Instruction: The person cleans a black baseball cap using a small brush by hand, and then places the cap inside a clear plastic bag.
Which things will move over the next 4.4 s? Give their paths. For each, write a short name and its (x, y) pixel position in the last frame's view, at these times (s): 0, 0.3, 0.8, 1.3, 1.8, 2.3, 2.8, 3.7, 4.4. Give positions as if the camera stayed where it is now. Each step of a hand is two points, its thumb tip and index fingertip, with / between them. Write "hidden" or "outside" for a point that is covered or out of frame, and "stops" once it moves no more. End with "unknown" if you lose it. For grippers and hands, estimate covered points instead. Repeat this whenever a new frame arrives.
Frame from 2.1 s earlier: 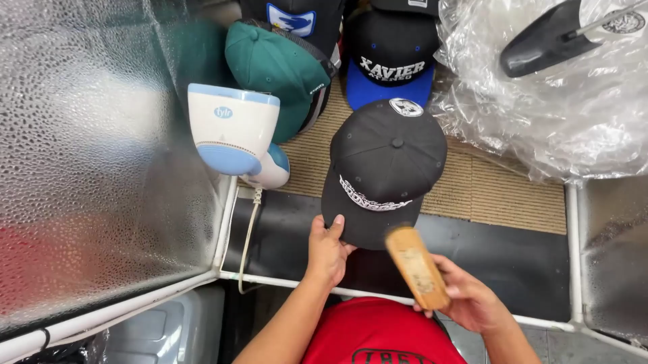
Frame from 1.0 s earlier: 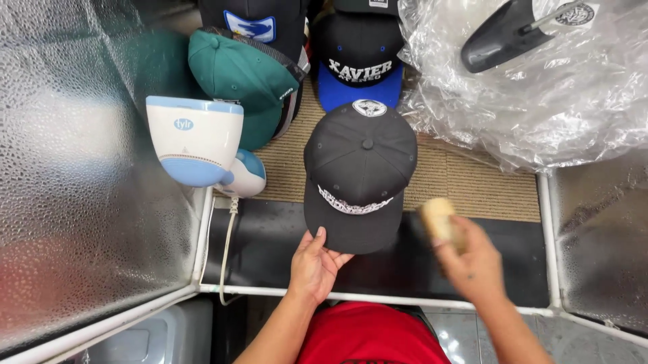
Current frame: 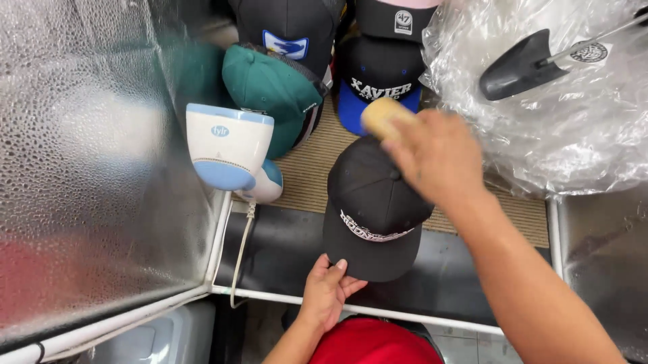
wooden bristle brush: (391, 122) (404, 119) (402, 130) (369, 180) (391, 138) (367, 170) (408, 188) (440, 183) (392, 198)
black baseball cap with white Moonrock lettering: (377, 206) (380, 211) (379, 213) (367, 220) (374, 213) (371, 213) (373, 217) (374, 212) (378, 215)
left hand: (345, 260)/(345, 258) (345, 268)/(341, 270) (343, 269)/(329, 274) (336, 274)/(326, 265) (395, 240)/(383, 218) (393, 242)/(384, 220) (393, 245)/(386, 221) (389, 241)/(387, 219) (393, 219)/(395, 169)
right hand: (388, 142)/(396, 123) (391, 131)/(407, 120) (403, 124)/(402, 120) (376, 200)/(367, 179) (402, 136)/(397, 124) (373, 190)/(365, 172) (412, 209)/(417, 183) (451, 195)/(457, 175) (395, 220)/(399, 196)

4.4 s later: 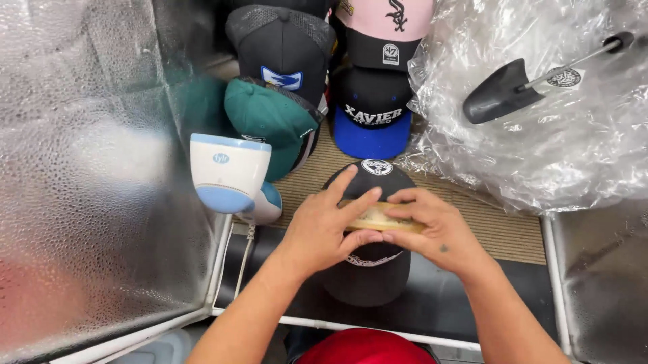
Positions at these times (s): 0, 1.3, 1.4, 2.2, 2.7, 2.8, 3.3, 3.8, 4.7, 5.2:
wooden bristle brush: (381, 216) (355, 165) (361, 180) (304, 208) (302, 220) (350, 234) (383, 276) (333, 287) (445, 196) (430, 263)
left hand: (381, 236)/(381, 189) (355, 186)/(345, 163) (360, 206)/(355, 181) (308, 226)/(295, 208) (307, 236)/(292, 217) (355, 266)/(341, 243) (373, 296)/(375, 278) (320, 311)/(322, 287) (333, 265)/(331, 257) (324, 261)/(327, 261)
right hand: (385, 237)/(388, 214) (391, 247)/(422, 199) (391, 249)/(422, 200) (397, 241)/(426, 200) (383, 170)/(384, 159) (383, 166)/(383, 161) (385, 165)/(385, 162) (359, 224)/(373, 215) (441, 203)/(454, 193) (426, 284)/(436, 269)

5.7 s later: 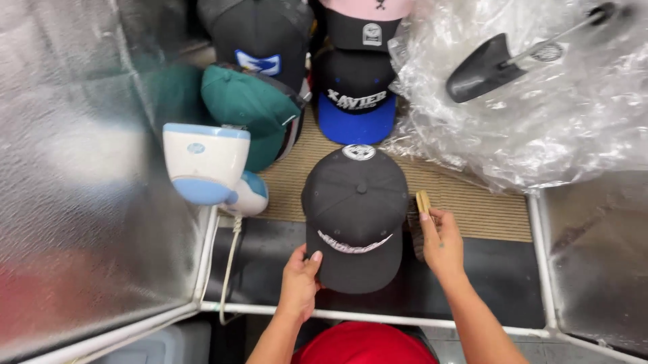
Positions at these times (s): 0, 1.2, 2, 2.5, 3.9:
wooden bristle brush: (421, 222) (403, 168) (409, 158) (421, 210) (388, 174)
left hand: (318, 252)/(316, 243) (319, 251)/(318, 242) (319, 252)/(318, 244) (319, 254)/(318, 246) (380, 192)/(373, 174)
right hand: (426, 215)/(429, 213) (404, 185)/(412, 169) (418, 157)/(420, 150) (425, 204)/(426, 199) (371, 227)/(393, 197)

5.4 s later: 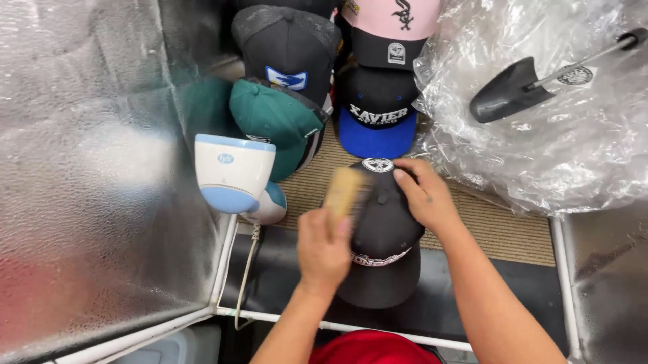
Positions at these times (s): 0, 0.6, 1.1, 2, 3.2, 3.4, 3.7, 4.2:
wooden bristle brush: (344, 202) (306, 205) (306, 210) (366, 184) (287, 265) (355, 303) (402, 294) (502, 267)
left hand: (343, 221)/(332, 212) (316, 212)/(300, 207) (308, 217)/(300, 213) (364, 209)/(351, 195) (276, 286)/(279, 262) (350, 321)/(353, 295) (323, 282)/(312, 265) (335, 265)/(335, 262)
right hand: (397, 169)/(395, 163) (399, 170)/(394, 161) (414, 164)/(399, 161) (432, 194)/(432, 197) (382, 160)/(384, 160) (349, 326)/(367, 293) (400, 316)/(410, 303) (520, 262)/(514, 259)

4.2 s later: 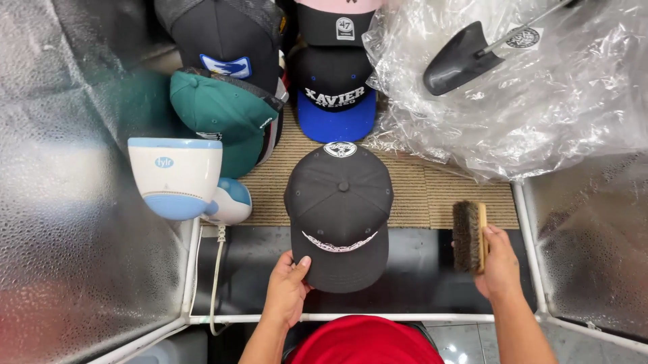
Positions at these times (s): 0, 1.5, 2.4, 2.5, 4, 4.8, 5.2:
wooden bristle brush: (470, 238) (491, 237) stops
black baseball cap with white Moonrock lettering: (339, 215) (333, 222) (330, 223) (329, 223) (331, 211) (342, 216) (334, 228)
left hand: (306, 258)/(306, 255) (344, 200)/(342, 177) (338, 198)/(326, 195) (336, 202)/(326, 202) (303, 183)/(280, 172) (350, 198)/(347, 187) (339, 206)/(337, 200)
right hand: (487, 230)/(482, 228) (353, 208)/(349, 177) (350, 206)/(357, 195) (350, 207)/(359, 201) (360, 195)/(380, 144) (388, 182)/(395, 159) (381, 194)/(372, 187)

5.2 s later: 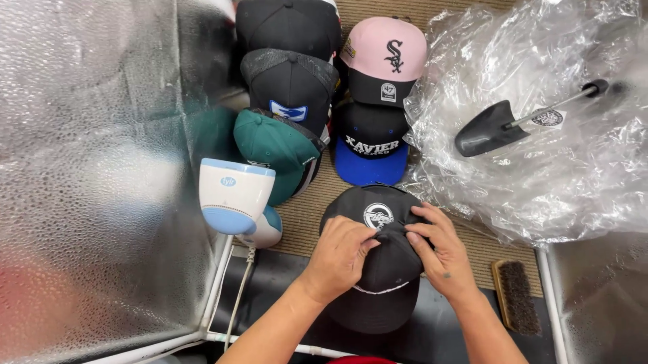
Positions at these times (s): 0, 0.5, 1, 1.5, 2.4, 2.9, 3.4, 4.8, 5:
black baseball cap with white Moonrock lettering: (374, 257) (371, 252) (369, 230) (378, 303) (395, 292) (374, 296) (376, 218) (362, 192) (363, 178)
left hand: (375, 240)/(374, 234) (375, 247)/(374, 243) (373, 241)/(369, 230) (369, 243)/(368, 233) (329, 266)/(336, 254) (310, 250)/(318, 244) (319, 195)/(323, 213) (310, 164)/(303, 155) (311, 152)/(305, 143)
right hand: (412, 236)/(404, 229) (422, 223)/(428, 198) (402, 207)/(400, 182) (418, 242)/(412, 245) (403, 296)/(392, 284) (394, 321)/(382, 302) (421, 210)/(430, 193) (414, 178)/(416, 170) (418, 166)/(416, 158)

